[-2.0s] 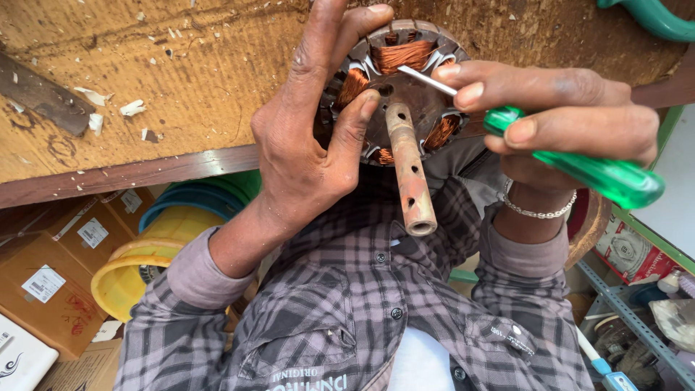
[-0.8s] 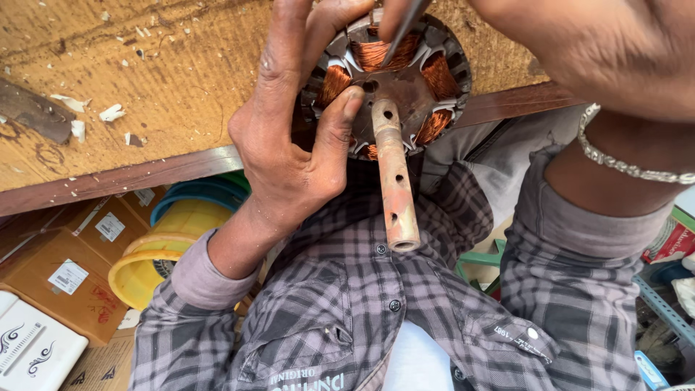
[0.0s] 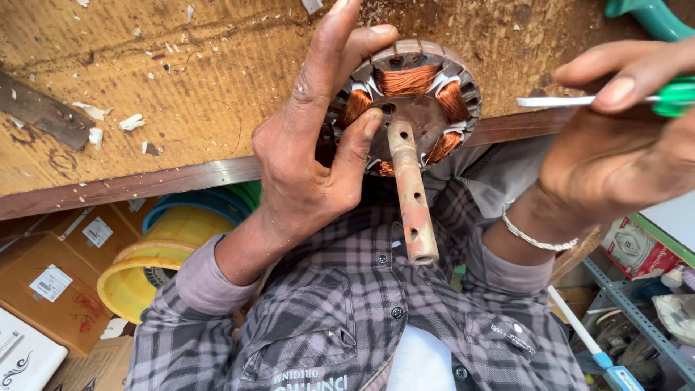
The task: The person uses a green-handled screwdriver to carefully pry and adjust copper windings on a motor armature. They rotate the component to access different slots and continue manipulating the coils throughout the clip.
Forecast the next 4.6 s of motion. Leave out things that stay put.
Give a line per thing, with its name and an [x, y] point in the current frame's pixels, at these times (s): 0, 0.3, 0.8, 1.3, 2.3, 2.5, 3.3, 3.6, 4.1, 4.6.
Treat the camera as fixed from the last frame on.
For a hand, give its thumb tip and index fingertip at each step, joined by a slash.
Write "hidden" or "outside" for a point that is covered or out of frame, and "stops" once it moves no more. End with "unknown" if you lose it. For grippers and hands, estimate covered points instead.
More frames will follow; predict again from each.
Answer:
motor armature with copper windings: [401, 117] [400, 114] [393, 107] [390, 105] [389, 104] [386, 103] [395, 110] [396, 110] [403, 109] [404, 107]
green-handled screwdriver: [657, 100] [529, 101] [496, 113] [493, 121] [654, 103] [640, 107] [564, 130] [558, 132] [550, 167] [593, 138]
right hand: [575, 98]/[594, 79] [467, 78]/[476, 56] [437, 76]/[464, 51] [430, 74]/[468, 43] [650, 102]/[653, 73] outside/[694, 145] [485, 107]/[519, 96] [477, 109]/[502, 100] [477, 155]/[486, 118] [532, 140]/[520, 118]

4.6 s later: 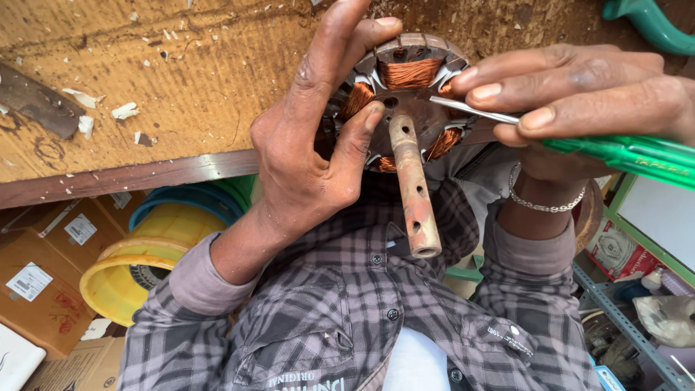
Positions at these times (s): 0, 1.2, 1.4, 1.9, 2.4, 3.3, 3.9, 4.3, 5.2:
green-handled screwdriver: [581, 142] [505, 106] [492, 117] [656, 85] [556, 171] [563, 136] [543, 152] [559, 145] [560, 136]
left hand: [359, 118]/[337, 30] [363, 121]/[341, 37] [364, 118]/[341, 37] [365, 121]/[342, 35] [362, 119]/[339, 34] [357, 117]/[310, 22] [365, 111]/[310, 23] [371, 110]/[311, 29] [377, 111]/[318, 31]
right hand: [524, 143]/[512, 122] [446, 89]/[458, 60] [446, 94]/[463, 71] [607, 76]/[592, 60] [555, 230]/[591, 165] [546, 167]/[563, 111] [494, 142]/[528, 106] [518, 145]/[521, 105] [528, 166]/[548, 98]

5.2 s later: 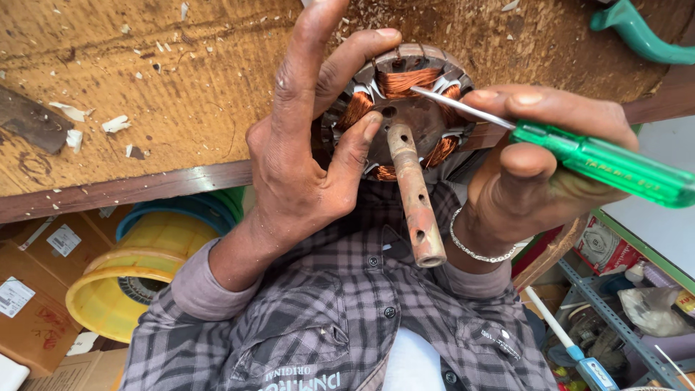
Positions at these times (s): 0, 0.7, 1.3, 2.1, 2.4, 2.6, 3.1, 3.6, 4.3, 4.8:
green-handled screwdriver: [554, 141] [584, 143] [525, 118] [479, 135] [477, 130] [479, 136] [489, 138] [497, 134] [502, 129] [598, 155]
left hand: [373, 116]/[317, 37] [366, 118]/[311, 43] [363, 129]/[320, 45] [358, 125]/[315, 43] [360, 129]/[318, 48] [358, 130]/[316, 50] [362, 133]/[316, 55] [361, 132]/[309, 56] [365, 131]/[309, 59] [365, 133]/[311, 64]
right hand: [523, 171]/[541, 104] [626, 147]/[576, 115] [464, 95]/[473, 56] [433, 109]/[453, 73] [434, 107]/[453, 71] [437, 106]/[457, 70] [434, 108]/[458, 70] [437, 110]/[464, 74] [430, 122]/[460, 85] [467, 137]/[503, 98]

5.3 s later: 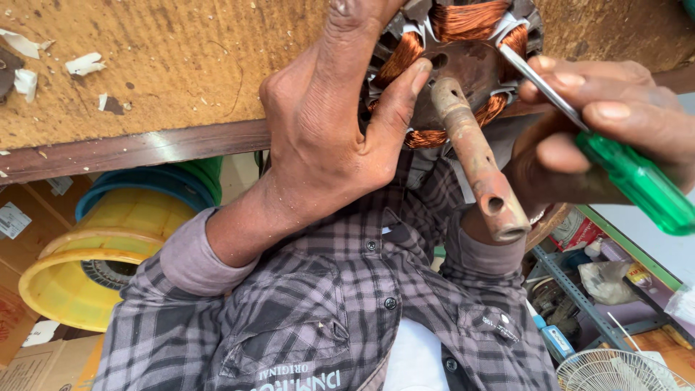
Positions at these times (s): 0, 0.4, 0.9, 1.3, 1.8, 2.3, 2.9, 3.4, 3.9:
green-handled screwdriver: [597, 146] [582, 143] [602, 118] [586, 137] [610, 121] [594, 129] [606, 119] [615, 109] [617, 90]
left hand: [393, 90]/[368, 14] [397, 92]/[369, 8] [392, 92]/outside [391, 92]/[372, 5] [396, 93]/[383, 19] [391, 95]/[380, 20] [392, 93]/[385, 14] [392, 92]/[385, 10] [396, 89]/[391, 6]
right hand: [547, 142]/[600, 99] [523, 117]/[563, 105] [554, 97]/[590, 78] [568, 108]/[534, 96] [570, 87]/[619, 76] [560, 96]/[594, 83] [570, 91]/[602, 73] [575, 84]/[607, 64] [596, 66]/[624, 42]

